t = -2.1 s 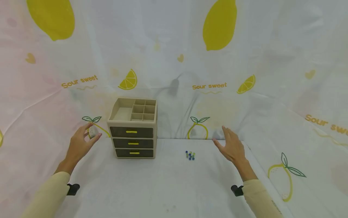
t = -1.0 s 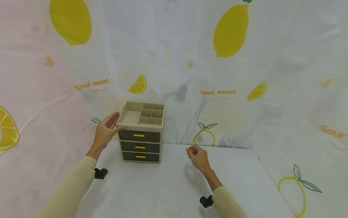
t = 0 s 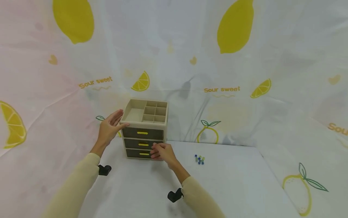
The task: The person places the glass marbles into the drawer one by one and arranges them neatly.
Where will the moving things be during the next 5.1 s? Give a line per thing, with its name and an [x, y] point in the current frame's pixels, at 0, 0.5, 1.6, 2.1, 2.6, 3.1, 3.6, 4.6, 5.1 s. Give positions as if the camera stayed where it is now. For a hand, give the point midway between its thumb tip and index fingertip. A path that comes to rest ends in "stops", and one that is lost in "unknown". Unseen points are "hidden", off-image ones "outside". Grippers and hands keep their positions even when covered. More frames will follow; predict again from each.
translucent gray drawer with yellow handle: [144, 145] [144, 145] [143, 145] [142, 146] [142, 147] [141, 148] [140, 149] [139, 154] [138, 157]
right hand: [149, 147] [142, 146] [140, 146] [139, 148] [138, 149] [138, 152] [137, 155] [134, 162] [133, 165]

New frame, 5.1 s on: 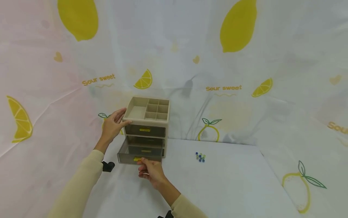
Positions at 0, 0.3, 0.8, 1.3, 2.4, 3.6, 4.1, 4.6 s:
right hand: [135, 162] [136, 163] [135, 165] [135, 165] [171, 162] [202, 151] [202, 153] [202, 155]

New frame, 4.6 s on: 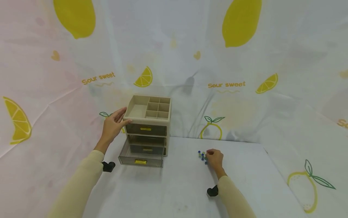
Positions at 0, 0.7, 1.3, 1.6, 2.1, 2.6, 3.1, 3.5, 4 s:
yellow-green glass marble: [206, 154] [206, 154] [202, 145] [196, 141] [182, 138] [169, 140] [158, 144] [154, 147] [150, 151]
right hand: [204, 154] [205, 153] [200, 145] [192, 142] [179, 139] [166, 141] [155, 146] [150, 150] [147, 153]

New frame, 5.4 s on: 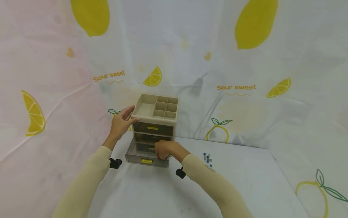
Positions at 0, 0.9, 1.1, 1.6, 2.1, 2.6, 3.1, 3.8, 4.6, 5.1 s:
right hand: [158, 159] [158, 159] [157, 159] [157, 148] [183, 141] [197, 146] [202, 152] stops

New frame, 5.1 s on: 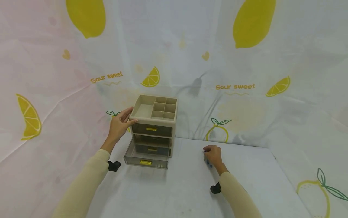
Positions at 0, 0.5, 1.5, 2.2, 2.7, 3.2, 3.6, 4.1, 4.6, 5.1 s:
blue glass marble: [204, 150] [201, 146] [185, 140] [170, 140] [160, 144] [157, 151] [156, 156] [156, 159] hidden hidden
right hand: [202, 152] [198, 147] [182, 141] [168, 143] [157, 146] [152, 154] [152, 157] [153, 160] stops

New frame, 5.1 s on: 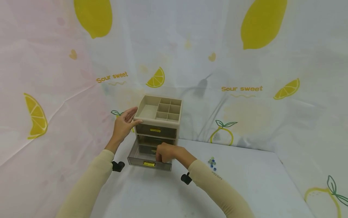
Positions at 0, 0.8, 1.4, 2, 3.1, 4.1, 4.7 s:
right hand: [158, 162] [156, 161] [163, 146] [188, 143] [211, 157] stops

